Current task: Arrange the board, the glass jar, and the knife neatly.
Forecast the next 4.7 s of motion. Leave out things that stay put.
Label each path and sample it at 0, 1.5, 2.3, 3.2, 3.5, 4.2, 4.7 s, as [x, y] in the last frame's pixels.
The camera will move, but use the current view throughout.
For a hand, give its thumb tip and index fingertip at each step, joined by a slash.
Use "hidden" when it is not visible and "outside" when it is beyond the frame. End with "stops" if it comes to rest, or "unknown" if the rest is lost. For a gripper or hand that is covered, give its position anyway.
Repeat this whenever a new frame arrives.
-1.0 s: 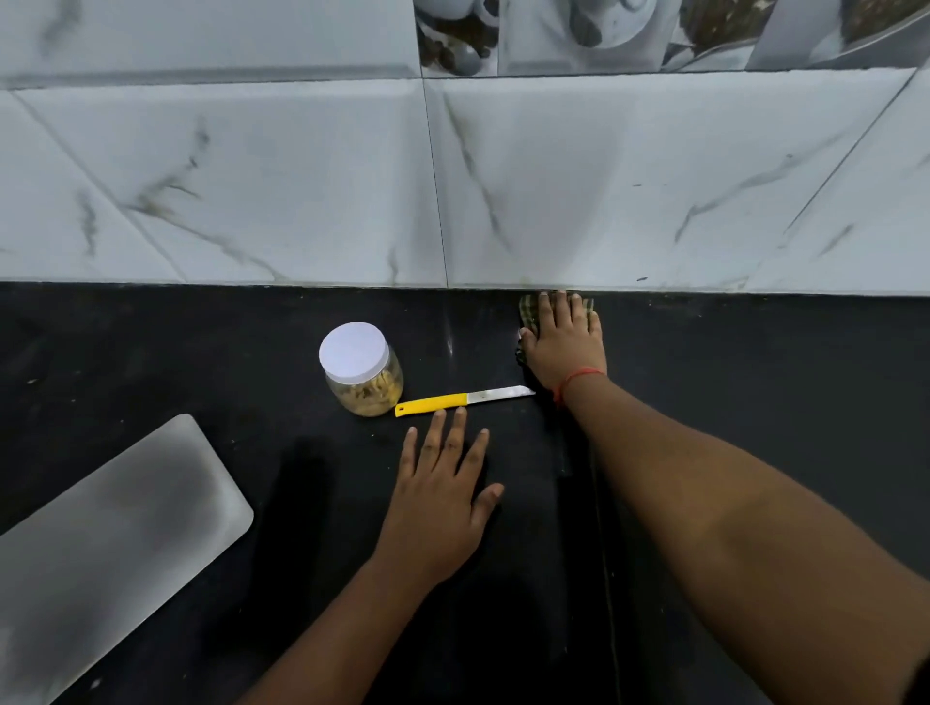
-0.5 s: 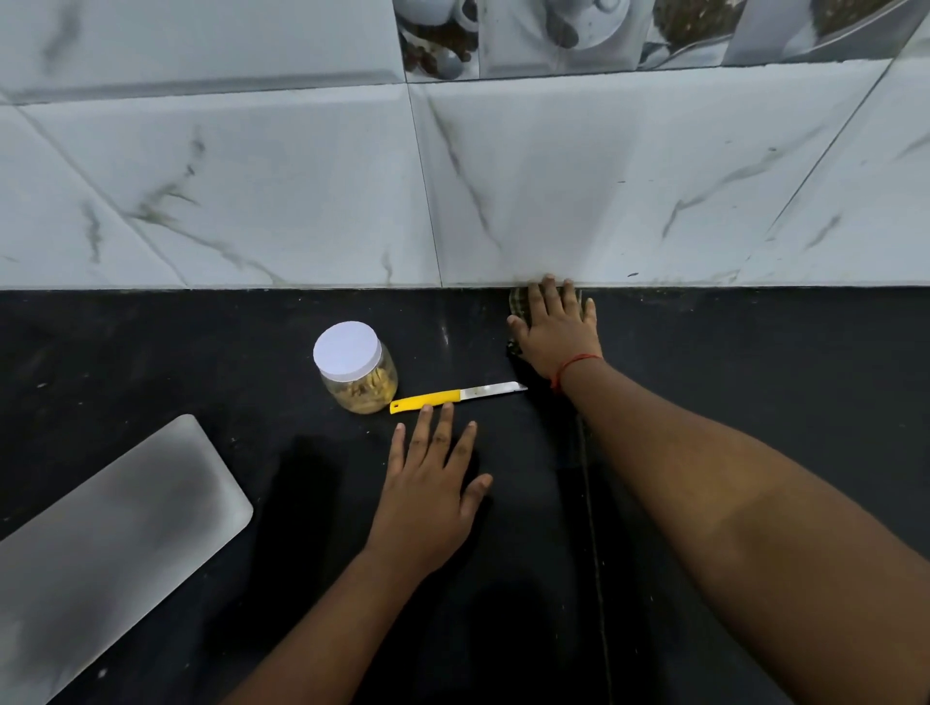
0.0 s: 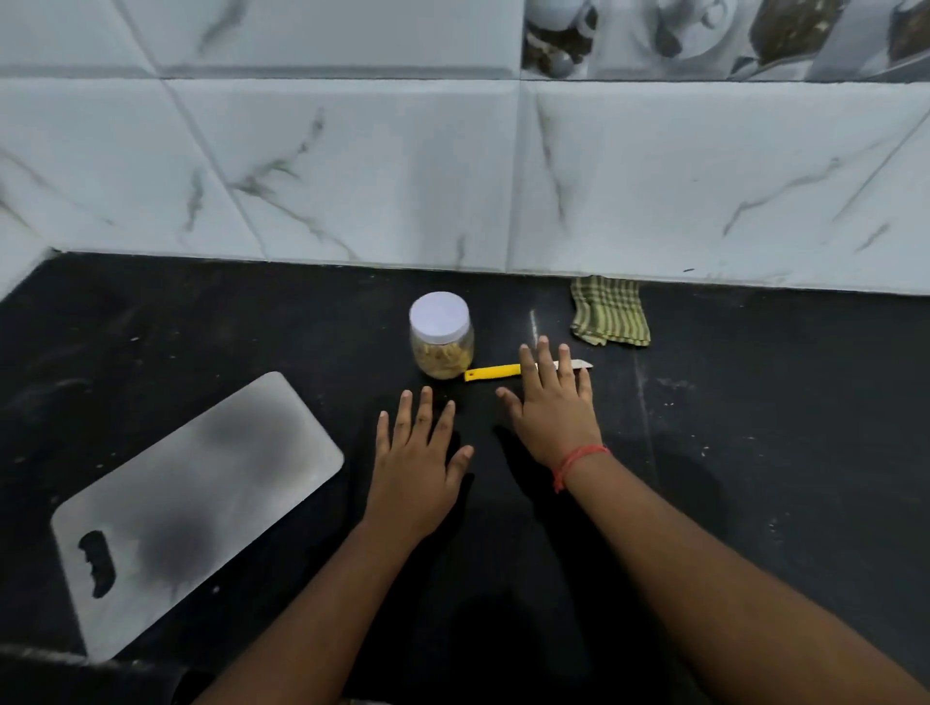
steel cutting board: [196, 501] [181, 492] [508, 535] [515, 549] stops
left hand: [465, 444]/[445, 404] [17, 500]/[29, 490] [392, 446]/[396, 453] [394, 473]/[392, 475] [390, 481]/[387, 487] [426, 382]/[401, 357] [426, 321]/[429, 311]
right hand: [504, 388]/[528, 348] [280, 449]/[320, 428] [630, 521]/[640, 508] [630, 525]/[647, 513] [621, 521]/[644, 496] [508, 409]/[527, 384] [463, 365]/[469, 330]

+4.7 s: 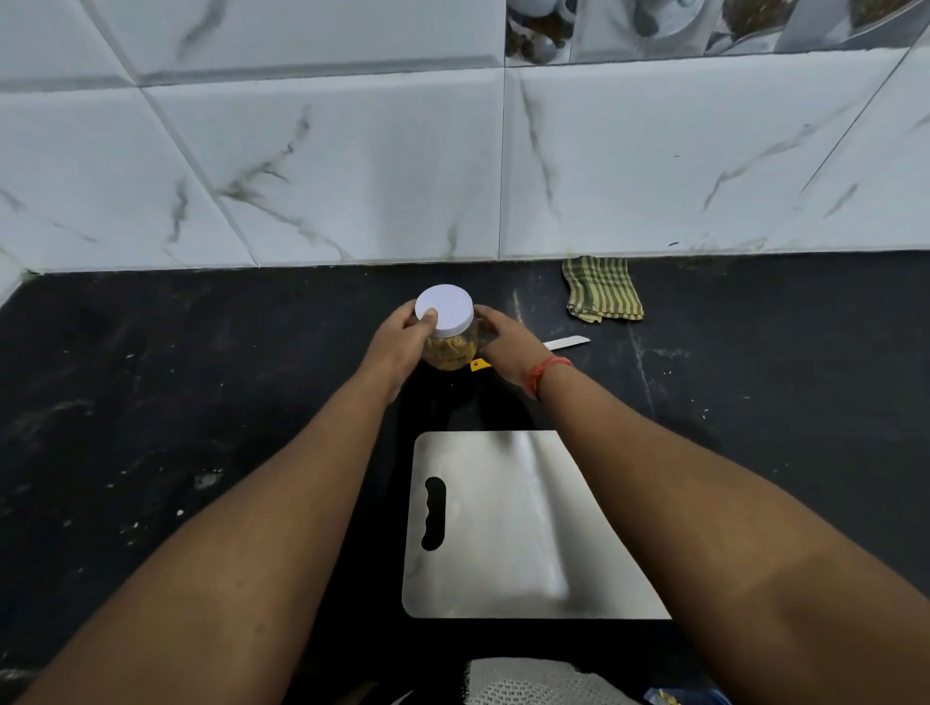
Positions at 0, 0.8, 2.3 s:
glass jar with white lid: [448, 327] [532, 443] [531, 445]
yellow-handled knife: [549, 346] [549, 346] [534, 371]
left hand: [432, 310]/[433, 301] [524, 435]/[518, 407] [452, 366]/[459, 365]
right hand: [472, 351]/[472, 317] [579, 483]/[561, 422] [605, 376]/[604, 369]

